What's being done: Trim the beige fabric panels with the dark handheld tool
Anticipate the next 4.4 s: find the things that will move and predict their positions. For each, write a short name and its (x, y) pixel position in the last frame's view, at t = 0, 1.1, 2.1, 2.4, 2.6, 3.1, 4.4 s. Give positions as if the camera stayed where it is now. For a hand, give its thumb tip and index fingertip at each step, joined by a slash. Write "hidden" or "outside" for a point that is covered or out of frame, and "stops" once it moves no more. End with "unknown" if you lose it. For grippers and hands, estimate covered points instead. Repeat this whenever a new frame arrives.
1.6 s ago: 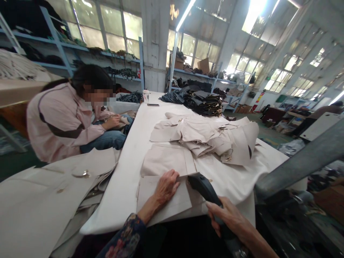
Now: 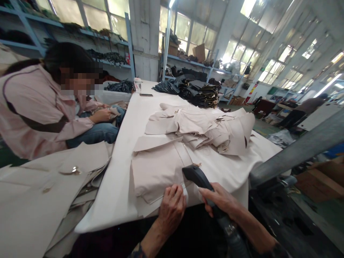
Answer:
dark handheld trimming tool: (203, 185) (222, 191) (205, 184) (197, 179) (192, 167) (200, 178) (210, 175)
left hand: (183, 196)/(187, 192) (183, 195)/(185, 190) (179, 181)/(176, 169) (179, 183)/(176, 169) stops
right hand: (199, 188)/(204, 201) (222, 198)/(230, 213) (202, 193)/(211, 203) (191, 183)/(199, 191) (185, 166)/(192, 172) (195, 179)/(203, 183) (206, 180)/(215, 187)

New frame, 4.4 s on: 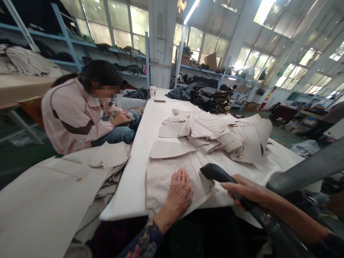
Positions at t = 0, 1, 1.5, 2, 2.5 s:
dark handheld trimming tool: (223, 178) (200, 156) (198, 160) (203, 165) (197, 153)
beige fabric panel with clasp: (173, 174) (181, 177) (178, 177) (179, 178) (180, 176)
left hand: (191, 187)/(188, 173) (179, 153)/(182, 156) (179, 151)/(180, 154) stops
right hand: (219, 183)/(229, 192) (194, 157)/(200, 162) (194, 164)/(200, 172) (202, 170)/(208, 179) (191, 153)/(197, 159)

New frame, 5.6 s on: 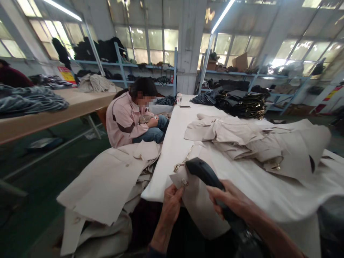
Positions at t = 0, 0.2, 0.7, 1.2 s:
dark handheld trimming tool: (207, 176) (214, 166) (262, 232) (240, 216)
beige fabric panel with clasp: (200, 195) (200, 191) (199, 179) (200, 175)
left hand: (185, 185)/(187, 179) (185, 182)/(185, 176) (179, 171)/(176, 164) (195, 184)/(192, 172)
right hand: (205, 185)/(213, 198) (210, 173)/(217, 184) outside (249, 239)/(242, 241)

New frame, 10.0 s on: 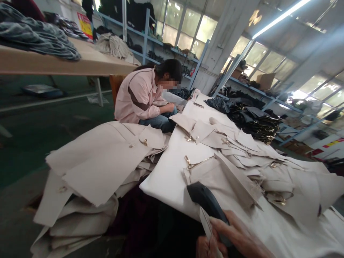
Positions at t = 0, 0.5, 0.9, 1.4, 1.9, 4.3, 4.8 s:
dark handheld trimming tool: (209, 203) (211, 189) (219, 194) (229, 201) (213, 210) hidden hidden
beige fabric panel with clasp: (223, 186) (225, 191) (223, 200) (220, 211) (228, 203) (223, 213) (220, 205)
left hand: (219, 229)/outside (214, 228)/(230, 250) unknown
right hand: (214, 218)/(214, 230) (211, 199)/(215, 212) unknown

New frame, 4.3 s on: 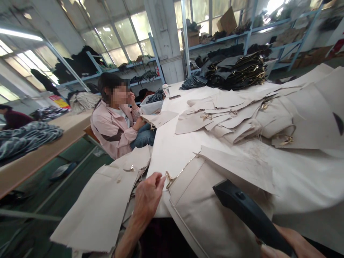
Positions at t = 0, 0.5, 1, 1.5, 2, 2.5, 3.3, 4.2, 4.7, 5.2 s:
dark handheld trimming tool: hidden hidden (206, 202) (189, 205) (192, 220) (201, 202) (210, 223) (265, 197) (258, 179) (301, 181)
beige fabric panel with clasp: (215, 197) (206, 191) (195, 217) (192, 236) (199, 255) (203, 245) (214, 237) (212, 222) (217, 214) (222, 208)
left hand: (168, 178)/(168, 180) (194, 152)/(195, 156) (171, 159)/(169, 165) (167, 176)/(161, 183) (176, 184)/(167, 192) (177, 184)/(171, 189) (175, 184)/(172, 190) (178, 181)/(176, 189) unknown

